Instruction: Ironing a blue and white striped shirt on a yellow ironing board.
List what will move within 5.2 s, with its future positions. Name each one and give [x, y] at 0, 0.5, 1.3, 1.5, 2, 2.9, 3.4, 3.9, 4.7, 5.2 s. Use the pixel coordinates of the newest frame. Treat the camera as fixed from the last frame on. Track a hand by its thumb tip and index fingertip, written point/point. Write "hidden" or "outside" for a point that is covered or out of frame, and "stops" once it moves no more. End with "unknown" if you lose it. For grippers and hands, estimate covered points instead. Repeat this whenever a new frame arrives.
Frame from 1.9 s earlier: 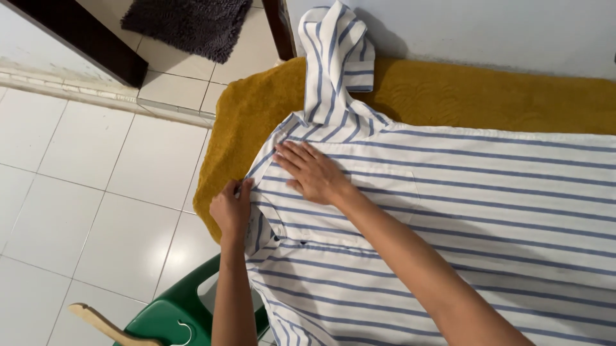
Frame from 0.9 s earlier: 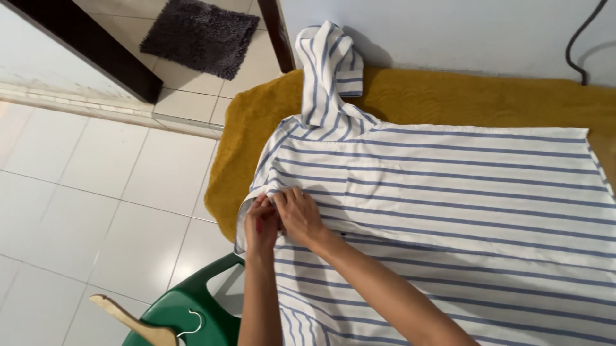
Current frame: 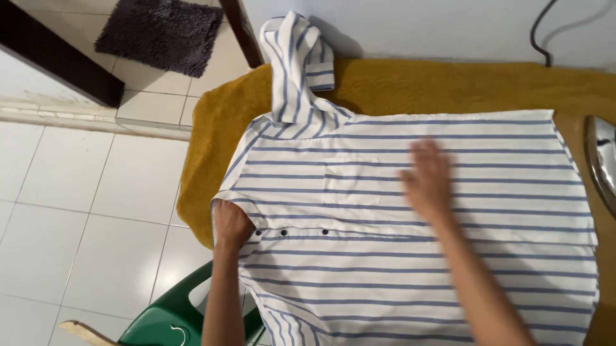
left hand: [249, 207]/[246, 204] [256, 216]/[247, 220] [266, 219]/[254, 222] [268, 224]/[244, 212] [377, 241]/[381, 226] [360, 212]/[363, 205] [371, 213]/[370, 205] [330, 209]/[331, 208] [271, 185]/[271, 181] [340, 189]/[345, 185]
right hand: [401, 170]/[411, 146] [508, 176]/[531, 153] [461, 236]/[453, 208] [478, 245]/[486, 211] [430, 233]/[429, 226] [436, 213]/[430, 217] [440, 226]/[442, 219] [531, 194]/[531, 193] [545, 191]/[544, 186] [583, 178]/[587, 171]

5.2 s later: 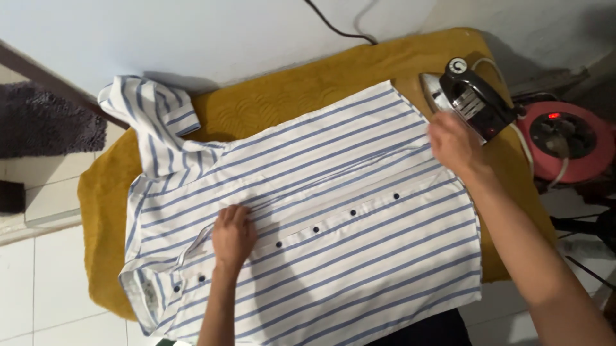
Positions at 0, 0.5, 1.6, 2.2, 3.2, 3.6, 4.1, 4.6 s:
blue and white striped shirt: [298, 221] [295, 221] [294, 218] [295, 218] [296, 224] [293, 224] [288, 227] [281, 233]
black and chrome iron: [466, 103] [465, 102] [400, 144] [416, 139] [318, 181] [279, 197] [233, 216] [168, 244]
left hand: [242, 218]/[246, 212] [256, 214]/[258, 208] [247, 220]/[249, 211] [245, 225]/[248, 211] [189, 247]/[192, 235] [168, 252]/[163, 249] [161, 246]/[157, 247] [153, 248]/[154, 250]
right hand: [435, 131]/[435, 125] [457, 88]/[474, 85] [393, 147]/[418, 137] [414, 140]/[433, 129] [315, 184]/[345, 170] [279, 197]/[311, 184] [235, 216]/[265, 198] [154, 247]/[196, 229]

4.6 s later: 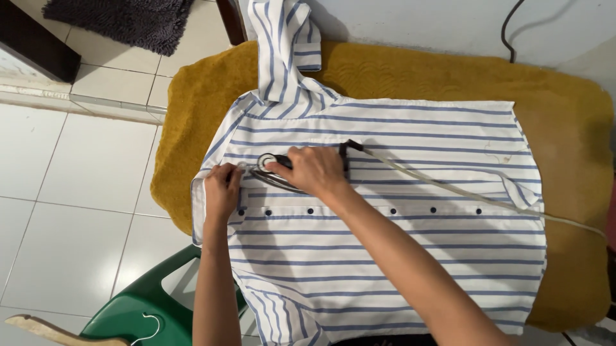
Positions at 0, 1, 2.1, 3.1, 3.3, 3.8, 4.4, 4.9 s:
blue and white striped shirt: [366, 207] [355, 196] [378, 202] [382, 203] [376, 201] [377, 194] [363, 192] [368, 189]
black and chrome iron: [296, 170] [597, 170] [614, 151] [614, 151] [614, 151] [614, 151] [614, 151] outside
left hand: [240, 169]/[237, 171] [235, 168]/[233, 169] [232, 201]/[236, 197] [243, 214]/[248, 201] [281, 199]/[278, 177] [279, 188]/[248, 161] [281, 181]/[249, 158] [290, 179]/[263, 152]
right hand: [265, 168]/[299, 168] [577, 147]/[594, 161] [538, 213]/[539, 210] [535, 219]/[533, 210] [466, 197]/[474, 174] [524, 155]/[524, 157] outside outside

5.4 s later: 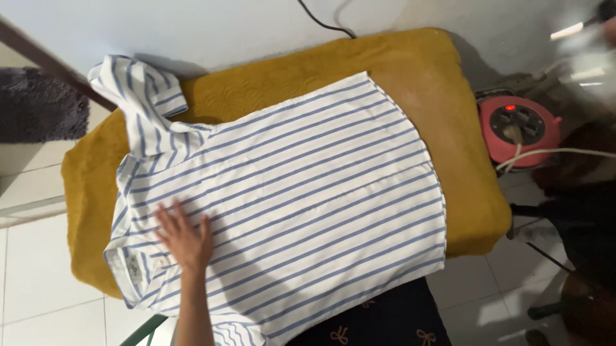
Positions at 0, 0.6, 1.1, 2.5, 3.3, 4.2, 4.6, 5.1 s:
blue and white striped shirt: [279, 202] [275, 210] [278, 213] [282, 220] [292, 223] [291, 215] [290, 215] [286, 212]
black and chrome iron: [589, 56] [368, 156] [356, 169] [240, 207] [160, 205] [408, 127] [274, 174] [227, 153]
left hand: [204, 215]/[169, 203] [203, 220]/[176, 200] [165, 233]/[133, 219] [138, 247]/[108, 240] [114, 238]/[114, 243] [128, 233]/[114, 231] [184, 215]/[155, 196] [178, 216]/[151, 199]
right hand: [533, 76]/[577, 54] [353, 146]/[380, 143] [352, 176]/[363, 155] [231, 224]/[242, 200] [135, 223]/[157, 198] [391, 118]/[412, 108] [261, 189]/[267, 167] [203, 162]/[222, 141]

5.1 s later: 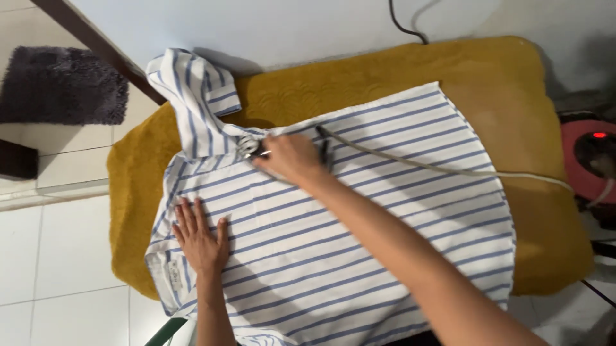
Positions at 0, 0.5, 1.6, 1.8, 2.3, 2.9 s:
blue and white striped shirt: [329, 219] [328, 215] [314, 215] [317, 212] [326, 218] [336, 217]
black and chrome iron: [277, 156] [465, 114] [422, 173] [478, 143] [516, 126] [516, 126]
left hand: [223, 217]/[196, 198] [223, 215]/[195, 196] [216, 218]/[189, 199] [216, 217]/[189, 198] [216, 246]/[168, 224] [213, 261]/[183, 263]
right hand: [254, 164]/[272, 143] [447, 100]/[483, 98] [404, 168]/[427, 166] [467, 130]/[497, 130] [481, 147]/[494, 136] [472, 190]/[485, 181]

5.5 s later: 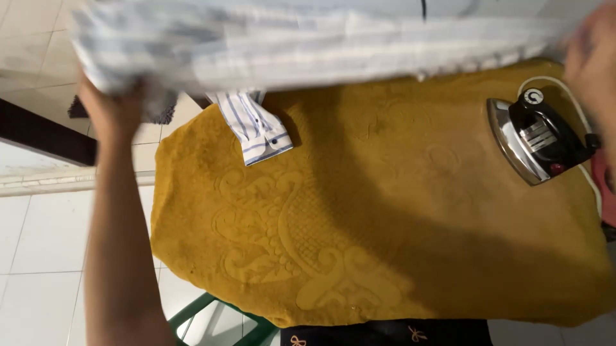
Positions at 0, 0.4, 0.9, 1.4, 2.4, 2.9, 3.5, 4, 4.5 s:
blue and white striped shirt: [318, 50] [340, 145] [342, 149] [339, 153] [339, 145] [349, 188] [346, 214] [347, 216] [338, 200]
left hand: [136, 72]/[106, 47] [219, 201]/[211, 189] [219, 215]/[221, 205] [208, 228]/[214, 213] [211, 101]/[211, 103] [193, 282]/[194, 282] [243, 248]/[248, 241] [264, 345]/[272, 339] [167, 123]/[182, 121]
right hand: [577, 45]/[588, 39] [499, 181]/[497, 180] [504, 180]/[503, 180] [502, 189]/[502, 187] [448, 88]/[455, 86] [520, 246]/[516, 237] [492, 298]/[493, 291] [493, 312]/[489, 291] [411, 135]/[417, 140]

